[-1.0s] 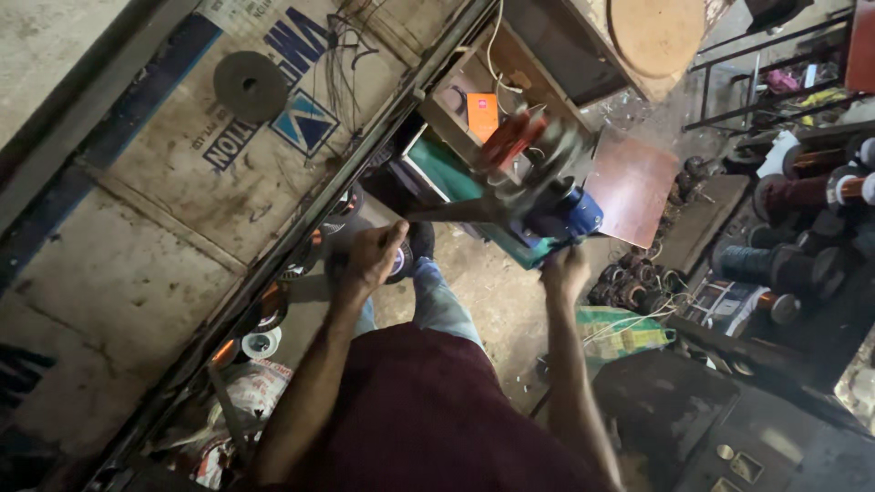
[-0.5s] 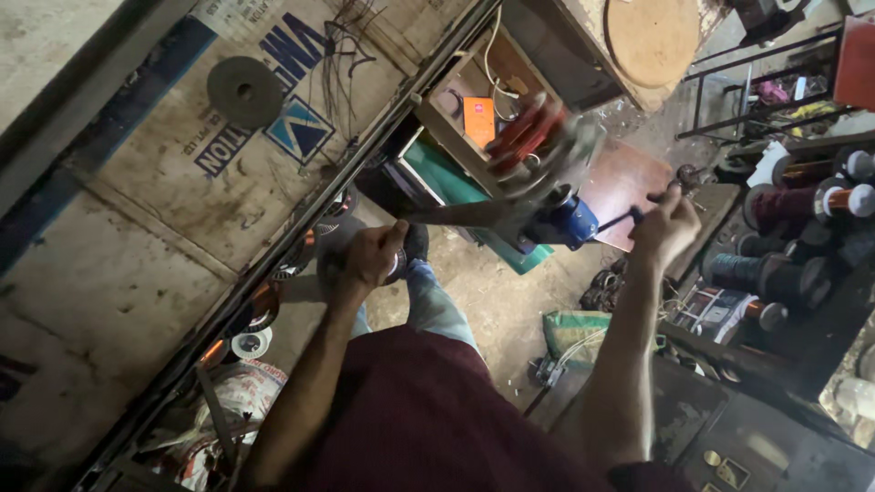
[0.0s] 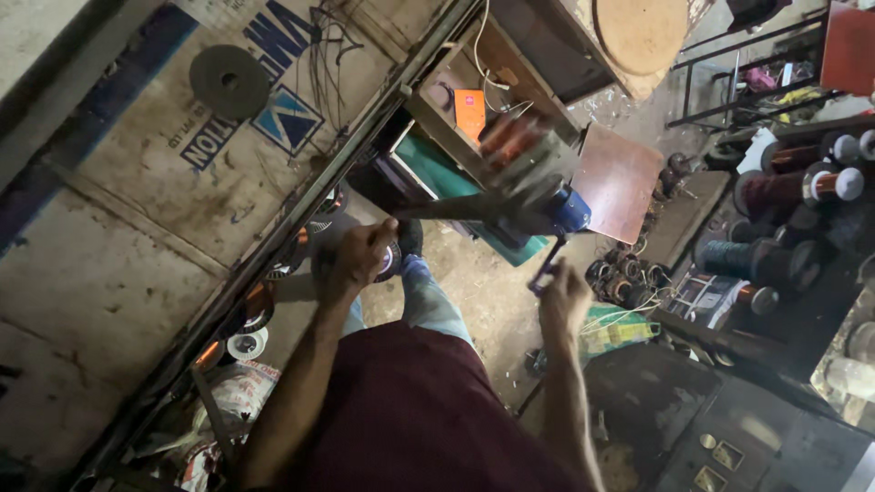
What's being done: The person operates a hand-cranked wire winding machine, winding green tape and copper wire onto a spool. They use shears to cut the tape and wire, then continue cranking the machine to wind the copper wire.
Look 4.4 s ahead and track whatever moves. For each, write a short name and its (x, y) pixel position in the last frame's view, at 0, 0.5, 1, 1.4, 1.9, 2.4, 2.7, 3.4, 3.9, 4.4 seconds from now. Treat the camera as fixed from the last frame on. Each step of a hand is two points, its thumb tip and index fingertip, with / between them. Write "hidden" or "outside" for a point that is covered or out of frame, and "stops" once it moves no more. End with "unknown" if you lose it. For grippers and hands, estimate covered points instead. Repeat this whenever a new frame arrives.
dark blue crank handle: (548, 265) (593, 207) (565, 262) (593, 198) (564, 262) (582, 211) (542, 261) (581, 209) (573, 259) (591, 212)
stepped winding spool with copper wire coils: (524, 156) (524, 149) (527, 139) (525, 153) (527, 150) (522, 144) (520, 151) (523, 143) (524, 149) (526, 153)
left hand: (400, 211)/(391, 235) (405, 210)/(399, 225) (405, 208)/(398, 231) (407, 207)/(402, 227) (404, 207)/(396, 230) (403, 210)/(394, 229) (401, 211)/(395, 231) (401, 210)/(390, 235) (402, 207)/(392, 234) (377, 227)/(376, 239)
right hand: (569, 249)/(550, 260) (628, 165)/(611, 177) (603, 251)/(585, 256) (603, 168)/(593, 182) (601, 253)/(580, 263) (599, 174)/(590, 185) (554, 247)/(542, 254) (577, 178)/(567, 184) (614, 243)/(592, 254) (613, 170)/(603, 176)

